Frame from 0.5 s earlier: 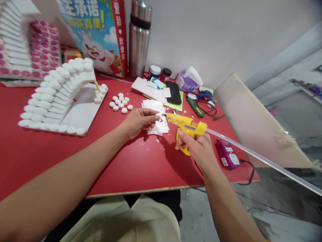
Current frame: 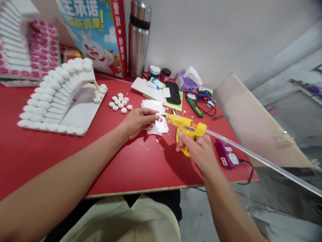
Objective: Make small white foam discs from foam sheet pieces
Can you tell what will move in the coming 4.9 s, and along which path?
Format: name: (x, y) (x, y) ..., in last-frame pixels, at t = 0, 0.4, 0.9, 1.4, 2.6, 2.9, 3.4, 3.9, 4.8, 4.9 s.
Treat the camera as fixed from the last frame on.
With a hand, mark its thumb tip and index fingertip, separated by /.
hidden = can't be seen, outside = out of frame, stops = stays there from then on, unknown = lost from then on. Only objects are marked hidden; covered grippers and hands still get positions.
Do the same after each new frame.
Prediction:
yellow hot glue gun: (187, 126) (189, 125) (206, 122) (211, 125) stops
right hand: (177, 131)/(180, 148) (179, 130)/(182, 147) (195, 124)/(193, 133) (202, 125)/(204, 131) (162, 115)/(160, 110) (162, 114)/(161, 112) (163, 114)/(159, 114) (163, 114)/(158, 113) (162, 116)/(155, 113) (162, 116)/(155, 114)

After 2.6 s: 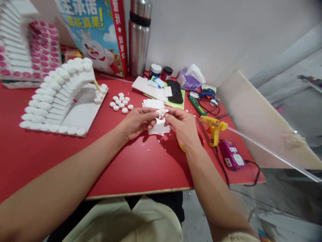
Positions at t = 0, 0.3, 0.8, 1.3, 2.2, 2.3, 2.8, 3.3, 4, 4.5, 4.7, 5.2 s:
right hand: (163, 115)/(161, 109) (163, 114)/(162, 111) (164, 113)/(160, 114) (164, 114)/(159, 113) (163, 116)/(156, 113) (163, 116)/(156, 114) (163, 117)/(155, 115) (165, 118)/(159, 114) (164, 117)/(163, 116) (189, 123)/(187, 127) (216, 137)/(218, 139) (207, 126)/(207, 129)

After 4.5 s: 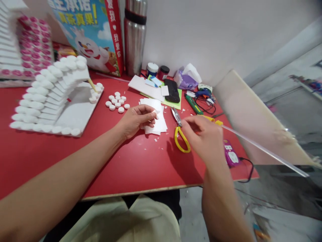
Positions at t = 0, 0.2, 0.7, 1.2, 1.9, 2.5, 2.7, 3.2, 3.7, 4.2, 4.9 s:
small white foam disc: (156, 114) (158, 114) (157, 116) (158, 117) (159, 117) (158, 117) (158, 117) (159, 117) (158, 116) (158, 115) (154, 107)
yellow hot glue gun: (211, 120) (211, 120) (214, 122) (194, 128) (188, 129) (192, 129) (189, 130) (188, 127) (212, 125) stops
left hand: (160, 115)/(154, 114) (160, 116)/(154, 113) (161, 118)/(156, 115) (162, 120)/(157, 118) (162, 120)/(157, 118) (163, 119)/(157, 116) (161, 116)/(156, 116) (163, 116)/(157, 118) (162, 116)/(157, 118) (161, 115)/(158, 118) (157, 107)/(155, 110)
right hand: (185, 122)/(184, 126) (212, 135)/(214, 137) (204, 125)/(204, 127) (183, 134)/(184, 147) (180, 135)/(184, 148) (183, 135)/(184, 147) (181, 136)/(184, 148) (179, 133)/(183, 146) (203, 126)/(203, 127) (203, 134)/(209, 132) (161, 109)/(156, 104)

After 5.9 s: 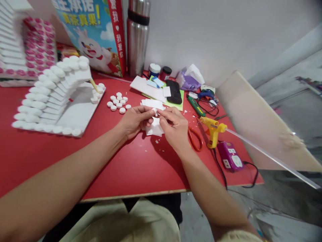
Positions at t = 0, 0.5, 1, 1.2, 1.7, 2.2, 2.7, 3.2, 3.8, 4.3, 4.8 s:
left hand: (161, 112)/(155, 113) (161, 113)/(154, 114) (161, 116)/(152, 114) (160, 115)/(152, 113) (162, 118)/(155, 114) (161, 119)/(156, 115) (160, 116)/(153, 113) (157, 111)/(150, 111) (161, 114)/(152, 115) (162, 116)/(153, 116) (158, 109)/(152, 111)
right hand: (162, 116)/(154, 110) (161, 118)/(152, 111) (160, 119)/(153, 112) (161, 120)/(153, 113) (166, 114)/(166, 110) (163, 117)/(158, 115) (165, 116)/(159, 111) (164, 116)/(160, 109) (171, 109)/(166, 113) (159, 116)/(158, 116) (172, 108)/(172, 124)

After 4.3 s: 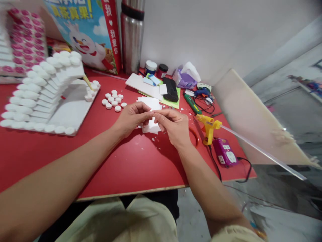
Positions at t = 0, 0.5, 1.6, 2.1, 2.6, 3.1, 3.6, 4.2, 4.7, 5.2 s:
small white foam disc: (152, 113) (149, 105) (155, 114) (157, 115) (157, 115) (156, 115) (156, 117) (158, 115) (158, 117) (155, 115)
scissors with yellow and red handles: (193, 136) (193, 136) (181, 128) (185, 130) (189, 133) (170, 133) (168, 133) (180, 127) (183, 131) (183, 131)
left hand: (158, 113)/(149, 114) (153, 107)/(147, 109) (156, 115)/(155, 109) (159, 116)/(158, 111) (158, 117)/(157, 111) (158, 117)/(156, 113) (159, 117)/(156, 116) (158, 118)/(157, 113) (161, 121)/(159, 110) (157, 117)/(159, 112)
right hand: (155, 113)/(154, 114) (168, 105)/(168, 121) (183, 137)/(186, 129) (184, 140)/(186, 126) (177, 138)/(184, 126) (157, 143)/(168, 126) (156, 139)/(167, 124) (173, 128)/(179, 123) (184, 130)/(184, 125) (157, 114)/(157, 117)

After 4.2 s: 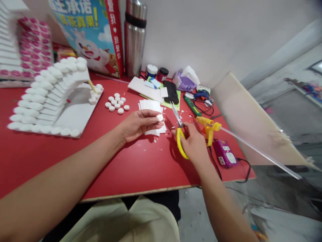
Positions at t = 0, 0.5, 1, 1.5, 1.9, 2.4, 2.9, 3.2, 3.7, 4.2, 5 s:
yellow hot glue gun: (209, 125) (209, 125) (209, 125) (209, 125) (209, 125) (209, 125) (225, 121) (194, 128) (186, 127) stops
right hand: (174, 130)/(179, 125) (185, 132)/(185, 127) (159, 117)/(158, 119) (163, 115)/(162, 119) (176, 116)/(173, 127) (204, 129)/(208, 131) (211, 123)/(207, 126) (184, 132)/(184, 142) (177, 131)/(181, 144) stops

